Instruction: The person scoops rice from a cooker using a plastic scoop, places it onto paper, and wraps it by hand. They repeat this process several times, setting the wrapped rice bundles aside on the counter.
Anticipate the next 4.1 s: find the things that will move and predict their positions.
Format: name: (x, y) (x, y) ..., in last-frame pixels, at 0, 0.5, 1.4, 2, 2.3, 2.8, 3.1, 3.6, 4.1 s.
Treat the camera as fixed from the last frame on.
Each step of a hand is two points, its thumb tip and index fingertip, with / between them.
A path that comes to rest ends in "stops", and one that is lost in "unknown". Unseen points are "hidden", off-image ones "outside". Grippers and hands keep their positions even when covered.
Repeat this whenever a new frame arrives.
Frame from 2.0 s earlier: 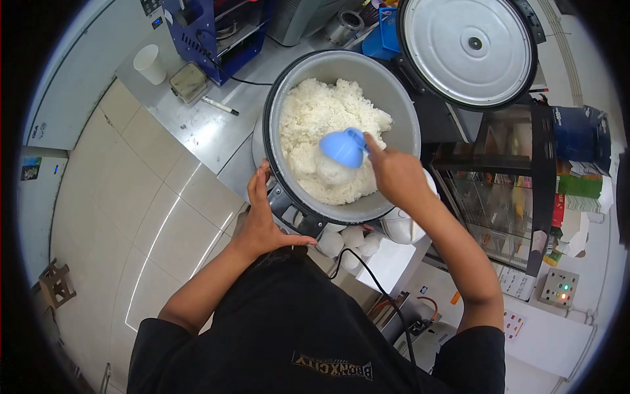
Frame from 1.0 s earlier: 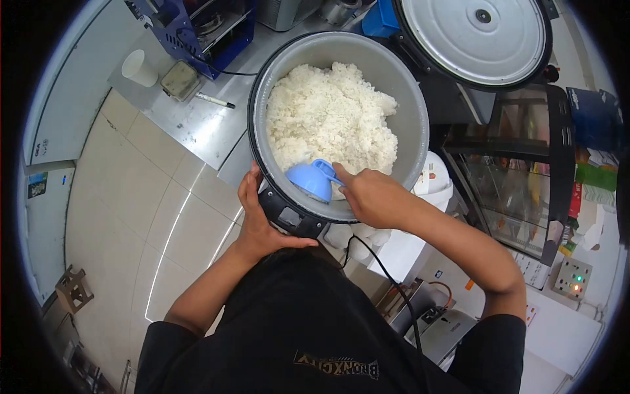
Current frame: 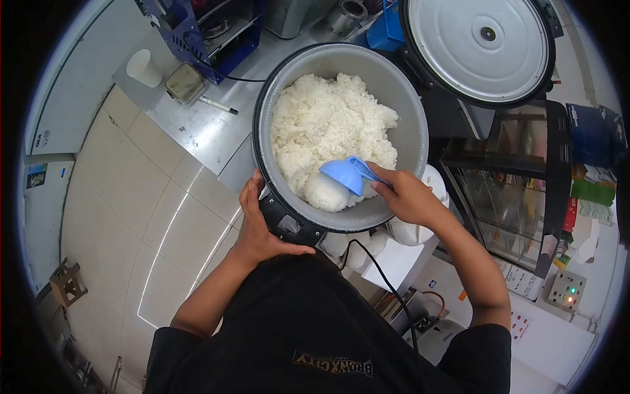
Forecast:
blue plastic rice scoop: (349, 172) (321, 191) (349, 178) (441, 280) (410, 278) (393, 264) (394, 264) (405, 267) (436, 228)
molded ball of rice: (326, 191) (327, 185) (329, 174) (454, 270) (416, 273) hidden hidden hidden (398, 262)
left hand: (310, 248)/(251, 176) (313, 249)/(249, 176) (312, 251)/(249, 178) (315, 242)/(255, 190) (283, 222)/(247, 191) (312, 302)/(270, 274) (368, 287)/(358, 269) (381, 303)/(385, 293) (376, 282)/(384, 277)
right hand: (378, 183)/(371, 165) (350, 206)/(345, 181) (369, 188)/(352, 174) (447, 290)/(443, 283) (414, 289)/(414, 280) (391, 282)/(403, 271) (389, 282)/(404, 270) (401, 285)/(415, 276) (435, 245)/(447, 238)

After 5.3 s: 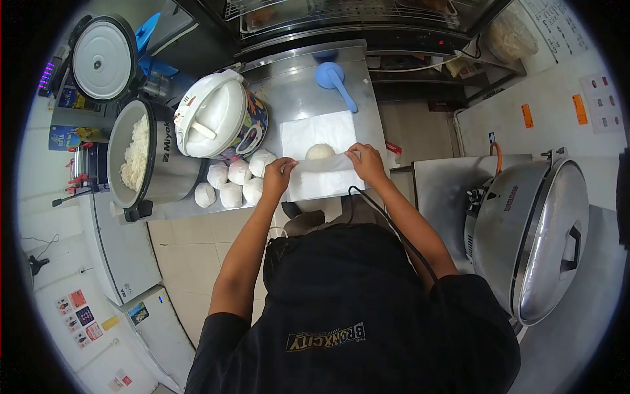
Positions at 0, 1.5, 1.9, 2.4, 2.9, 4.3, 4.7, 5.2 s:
left hand: (296, 160)/(293, 159) (315, 136)/(311, 123) (312, 131)/(302, 126) (317, 162)/(324, 155) (312, 166)/(321, 156) (297, 168)/(300, 163) (301, 157)/(292, 146) (301, 161)/(299, 161)
right hand: (348, 150)/(349, 150) (328, 183)/(322, 165) (327, 182)/(323, 162) (328, 182)/(323, 164) (331, 171)/(323, 152) (345, 154)/(342, 151) (340, 144)/(344, 134) (343, 154)/(342, 152)

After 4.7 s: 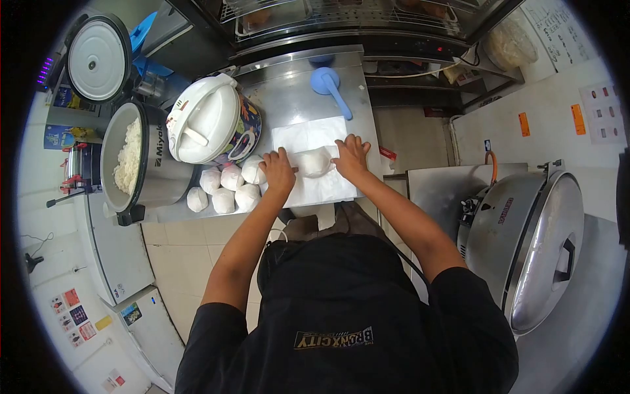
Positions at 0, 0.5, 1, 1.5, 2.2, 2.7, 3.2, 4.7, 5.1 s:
white wrapping paper sheet: (313, 163) (314, 165) (314, 166) (314, 166) (314, 175) (310, 184) (312, 193) (279, 103) (280, 104)
molded ball of rice: (313, 163) (314, 164) (314, 166) (314, 169) (315, 175) (310, 184) (313, 193) (279, 103) (280, 104)
left hand: (294, 164)/(285, 153) (294, 168)/(292, 169) (294, 183)/(295, 176) (328, 151)/(302, 148) (328, 175)/(306, 167) (294, 161)/(297, 166) (306, 167)/(307, 173) (194, 256)/(199, 250) (108, 362)/(106, 358)
right hand: (333, 152)/(338, 142) (336, 162)/(336, 161) (342, 173)/(334, 162) (340, 177)/(334, 165) (329, 187)/(328, 168) (326, 170)/(322, 171) (315, 159)/(301, 166) (267, 110)/(265, 97) (332, 102)/(337, 83)

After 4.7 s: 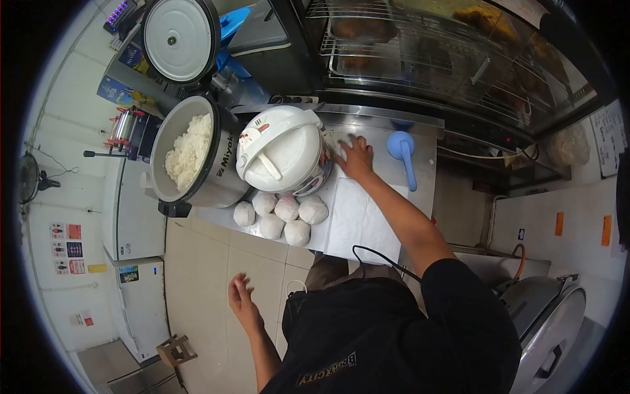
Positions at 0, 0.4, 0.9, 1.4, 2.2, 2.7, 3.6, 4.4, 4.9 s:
blue plastic rice scoop: (404, 151) (404, 150) (265, 95) (187, 146) (181, 166) (185, 134) (172, 183) (181, 156) (178, 180)
left hand: (237, 278)/(241, 272) outside (93, 273)/(99, 277) (166, 220)/(153, 191) stops
right hand: (341, 158)/(342, 144) (402, 170)/(413, 153) (251, 123)/(262, 112) (188, 143)/(180, 136) (174, 168)/(178, 161) (179, 136)/(180, 125) (166, 186)/(172, 175) (177, 156)/(174, 146) (174, 181)/(177, 172)

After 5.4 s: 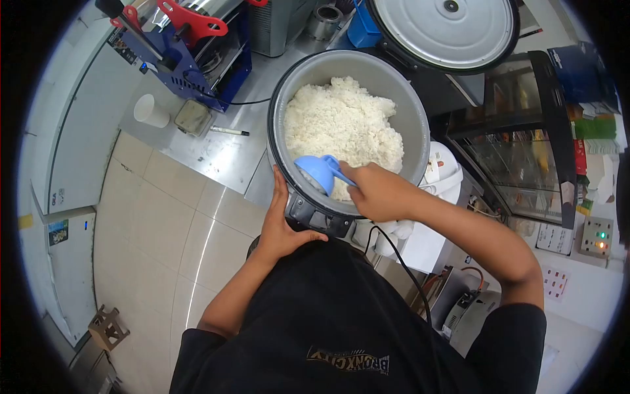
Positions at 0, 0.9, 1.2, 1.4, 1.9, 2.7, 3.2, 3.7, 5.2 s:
blue plastic rice scoop: (321, 170) (466, 222) (458, 257) (448, 257) (436, 225) (435, 224) (441, 227) (441, 229) (444, 245)
white wrapping paper sheet: (423, 248) (423, 248) (423, 248) (423, 248) (423, 248) (423, 248) (459, 248) (452, 243) (440, 239)
molded ball of rice: hidden (499, 215) (477, 250) (464, 251) hidden hidden hidden hidden hidden
left hand: (325, 238)/(276, 164) outside (503, 358)/(491, 366) (518, 346)/(502, 348) (485, 308)/(479, 304) (416, 258)/(418, 256) (420, 236)/(419, 230) (423, 212)/(419, 211) (407, 205)/(404, 202)
right hand: (356, 187)/(343, 165) (465, 232)/(454, 219) (455, 266)/(453, 255) (447, 265)/(445, 255) (429, 239)/(437, 225) (429, 240)/(436, 224) (436, 239)/(444, 226) (438, 243)/(442, 228) (440, 261)/(445, 245)

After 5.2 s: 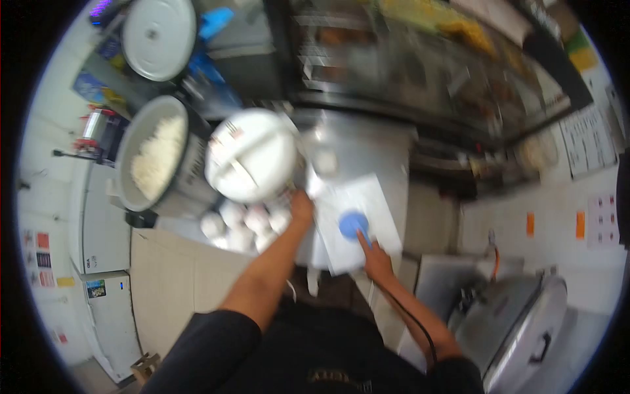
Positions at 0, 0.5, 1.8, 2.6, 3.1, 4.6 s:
blue plastic rice scoop: (355, 228) (356, 229) (377, 155) (378, 160) stops
left hand: (309, 195)/(304, 192) (315, 195)/(306, 192) (347, 275)/(354, 256) (325, 261)/(323, 256) (327, 237)/(325, 235) (342, 203)/(341, 198)
right hand: (369, 254)/(359, 228) (368, 253)/(360, 227) (384, 175)/(387, 154) (373, 266)/(373, 266) (377, 247)/(378, 245) (349, 261)/(348, 242)

